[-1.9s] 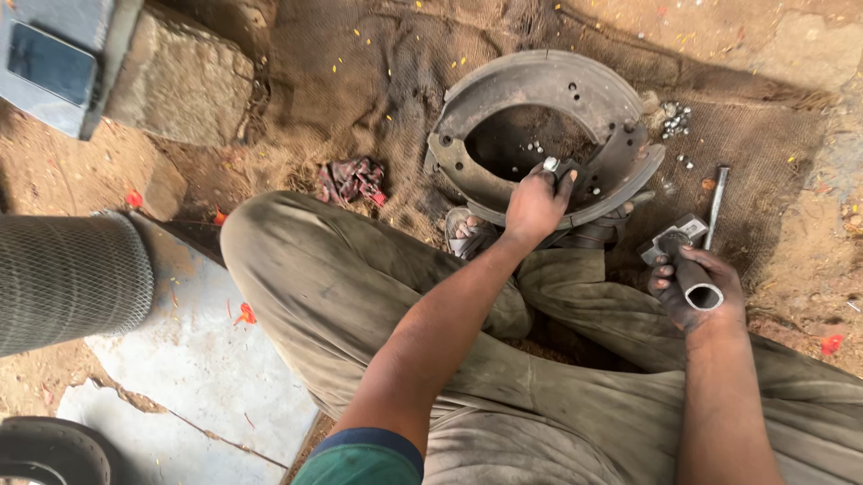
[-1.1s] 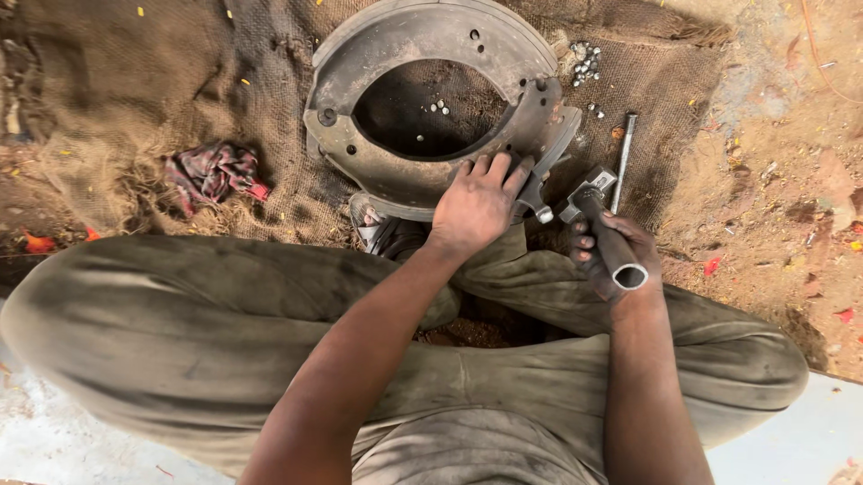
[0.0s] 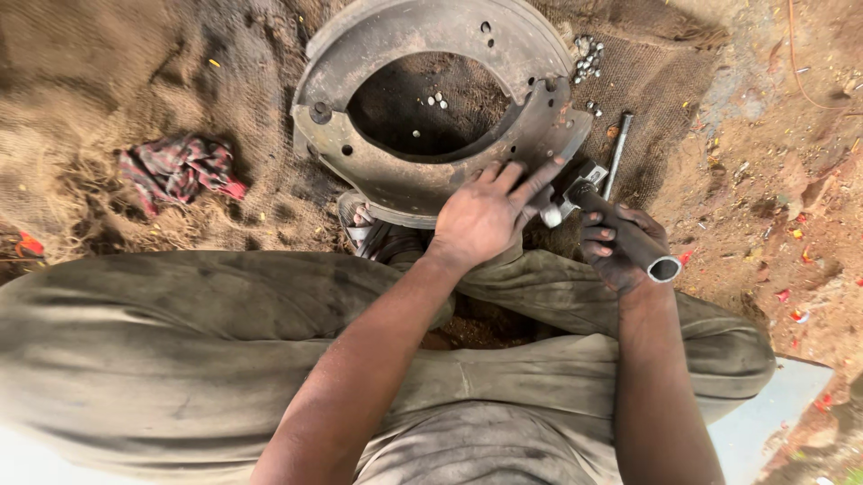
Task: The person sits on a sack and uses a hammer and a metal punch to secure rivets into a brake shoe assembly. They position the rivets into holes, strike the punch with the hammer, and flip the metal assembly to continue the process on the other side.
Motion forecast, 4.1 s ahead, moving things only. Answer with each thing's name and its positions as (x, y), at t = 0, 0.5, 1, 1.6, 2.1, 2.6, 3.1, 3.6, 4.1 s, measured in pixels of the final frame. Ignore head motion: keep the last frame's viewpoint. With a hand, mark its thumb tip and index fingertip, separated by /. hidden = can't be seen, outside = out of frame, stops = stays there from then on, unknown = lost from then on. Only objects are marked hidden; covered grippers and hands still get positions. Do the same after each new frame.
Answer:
steel hammer with pipe handle: (607, 218) (610, 217) (601, 203) (626, 217) stops
flat wide metal chisel punch: (539, 202) (476, 85) (376, 63) (358, 19) (353, 13) (355, 10) (361, 9) (358, 7) (370, 7)
left hand: (529, 217)/(554, 164) (476, 66)/(467, 58) (376, 43)/(372, 38) outside (349, 2)/(355, 4) outside/(365, 1) outside/(375, 12) outside/(367, 3) (367, 4)/(384, 12)
right hand: (625, 207)/(587, 199) (625, 209)/(591, 196) (610, 189)/(591, 189) (532, 194)/(541, 186) (539, 163)/(541, 149) (475, 93)/(465, 86) (479, 110)/(485, 98) (444, 105)/(445, 99) (443, 131)/(433, 111)

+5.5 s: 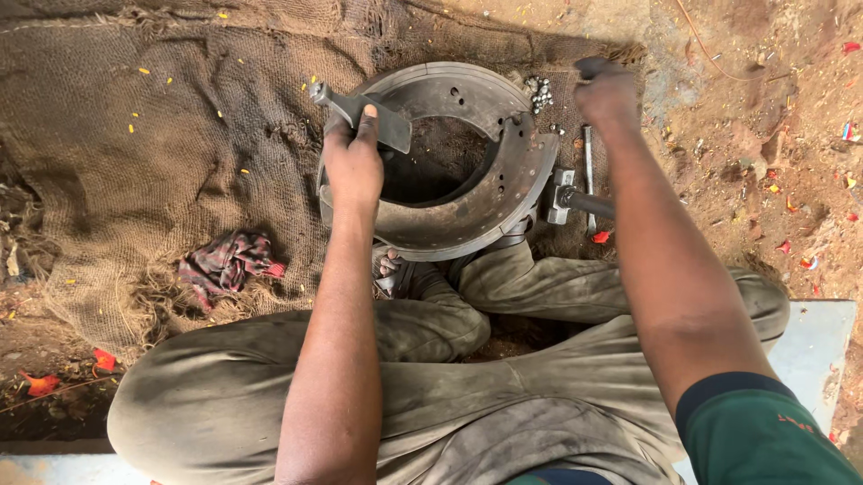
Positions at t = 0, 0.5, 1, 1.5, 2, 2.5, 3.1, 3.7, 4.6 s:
steel hammer with pipe handle: (593, 205) (593, 205) (593, 205) (594, 227) (576, 218) (565, 220) (570, 227) (610, 228) (656, 230)
flat wide metal chisel punch: (367, 117) (367, 115) (373, 116) (397, 132) (436, 152) (437, 135) (519, 147) (540, 142) (527, 129)
left hand: (367, 110)/(367, 105) (368, 108)/(374, 106) (375, 109)/(379, 107) (406, 119)/(397, 129) (421, 139)/(433, 138) (430, 116)/(428, 124) (535, 141)/(515, 161) (539, 150)/(527, 146) (535, 125)/(521, 132)
right hand: (580, 92)/(574, 72) (538, 328)/(538, 306) (589, 227)/(582, 205) (578, 230)/(580, 235) (560, 216)/(559, 222) (544, 223)/(548, 231) (549, 232)/(552, 233) (599, 237)/(596, 231) (667, 232)/(631, 243)

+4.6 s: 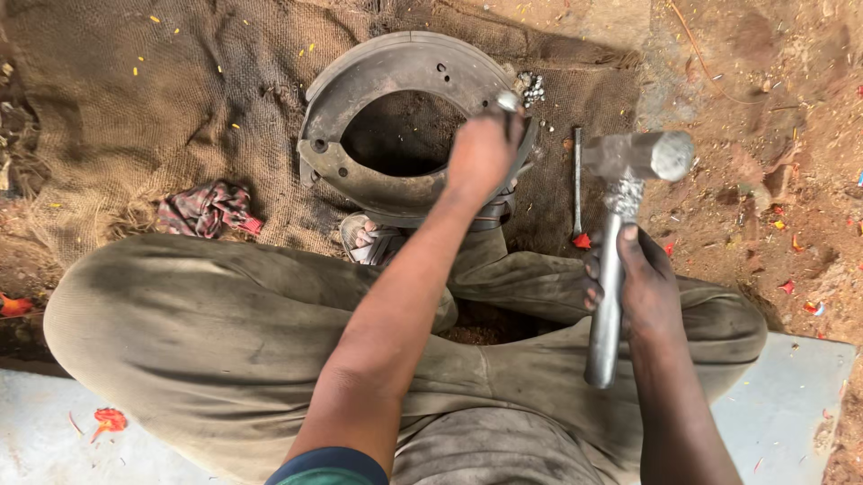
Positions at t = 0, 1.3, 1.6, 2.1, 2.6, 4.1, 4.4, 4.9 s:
steel hammer with pipe handle: (622, 222) (603, 227) (666, 235) (771, 384) (756, 375) (575, 219) (598, 230) (689, 245)
flat wide metal chisel punch: (508, 119) (514, 126) (514, 123) (516, 132) (538, 142) (522, 143) (523, 142) (515, 139)
left hand: (516, 114)/(503, 123) (525, 124)/(512, 142) (523, 119)/(509, 130) (524, 130)/(511, 142) (543, 144)/(529, 140) (536, 161)/(524, 156) (531, 146)/(522, 148) (523, 127)/(516, 131)
right hand: (632, 224)/(599, 238) (615, 233)/(586, 241) (672, 263)/(627, 255) (859, 403)/(801, 379) (841, 384)/(776, 383) (576, 219)/(569, 227) (601, 233)/(585, 245) (699, 302)/(651, 276)

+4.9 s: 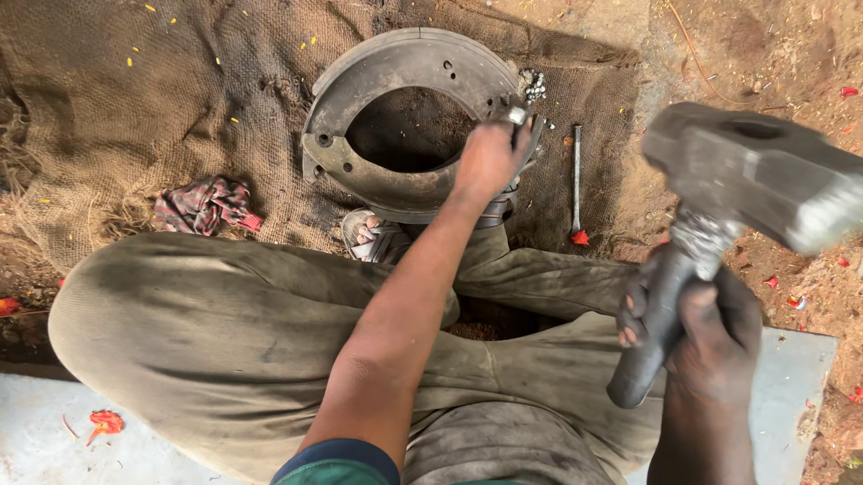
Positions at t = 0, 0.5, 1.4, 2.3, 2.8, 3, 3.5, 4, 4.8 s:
steel hammer with pipe handle: (701, 240) (642, 215) (733, 363) (684, 225) (581, 201) (574, 209) (751, 337) (590, 212) (590, 203)
flat wide metal chisel punch: (516, 129) (547, 141) (553, 140) (530, 130) (528, 134) (531, 122) (550, 134) (539, 130) (537, 134)
left hand: (526, 118)/(517, 121) (547, 147)/(534, 132) (556, 142)/(542, 128) (537, 130)/(526, 121) (530, 146)/(531, 130) (528, 146)/(525, 136) (551, 137)/(534, 128) (536, 142)/(529, 138) (543, 148)/(535, 138)
right hand: (712, 297)/(659, 270) (615, 242)/(617, 241) (806, 406)/(737, 313) (692, 273)/(656, 256) (583, 217)/(581, 224) (583, 219)/(572, 230) (792, 346)/(735, 299) (592, 212)/(581, 228) (593, 214)/(585, 218)

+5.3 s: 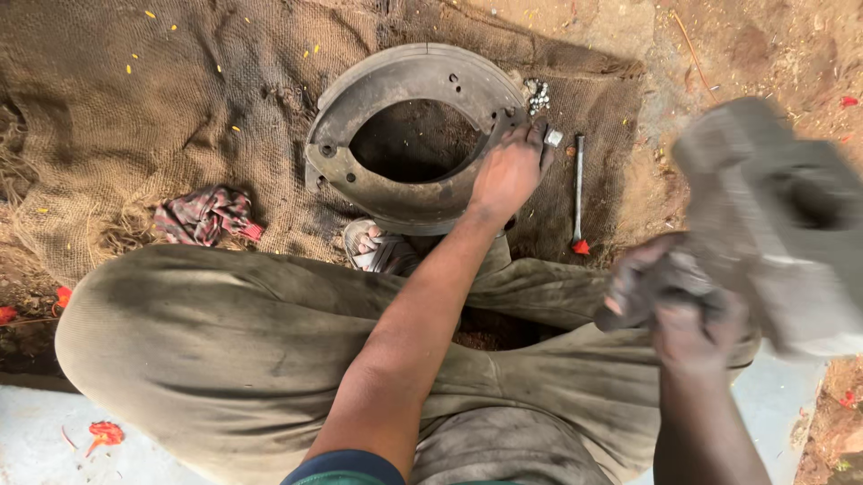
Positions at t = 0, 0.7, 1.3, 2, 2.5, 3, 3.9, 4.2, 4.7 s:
steel hammer with pipe handle: (721, 256) (699, 233) (688, 222) (634, 205) (618, 214) (570, 243) (550, 247) (551, 252) (549, 256)
flat wide metal chisel punch: (546, 145) (548, 138) (547, 140) (547, 139) (507, 117) (458, 89) (354, 121) (368, 120) (361, 119)
left hand: (548, 148)/(536, 124) (549, 142)/(535, 126) (549, 146)/(534, 125) (549, 143)/(532, 128) (517, 121)/(506, 134) (461, 78)/(459, 88) (352, 107)/(343, 124) (372, 109)/(357, 119) (368, 107)/(350, 123)
right hand: (661, 281)/(642, 248) (653, 273)/(633, 229) (671, 268)/(638, 231) (628, 238)/(607, 213) (619, 221)/(597, 220) (555, 223)/(550, 225) (532, 241)/(551, 232) (536, 223)/(557, 226) (513, 114)/(525, 101)

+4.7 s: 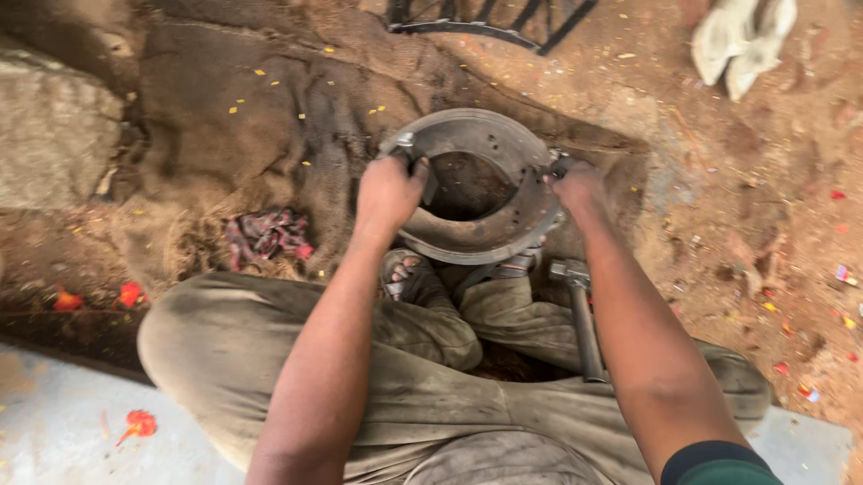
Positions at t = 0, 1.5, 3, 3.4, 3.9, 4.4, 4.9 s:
steel hammer with pipe handle: (578, 307) (580, 302) (595, 276) (590, 277) (605, 310) (583, 268) (583, 268)
flat wide metal chisel punch: (418, 170) (413, 195) (81, 248) (244, 263) (295, 244) (294, 237) (294, 237)
curved metal brake shoe assembly: (468, 186) (468, 186) (468, 186) (468, 186) (468, 186) (479, 204) (477, 209)
left hand: (425, 160)/(408, 173) (417, 184)/(397, 185) (120, 245)/(132, 260) (240, 250)/(227, 259) (313, 226)/(279, 246) (430, 160)/(422, 132) (429, 154)/(425, 133)
right hand: (546, 177)/(557, 168) (563, 283)/(583, 263) (573, 273)/(584, 251) (574, 282)/(592, 270) (591, 283)/(609, 261) (433, 244)/(450, 232) (430, 261)/(452, 259)

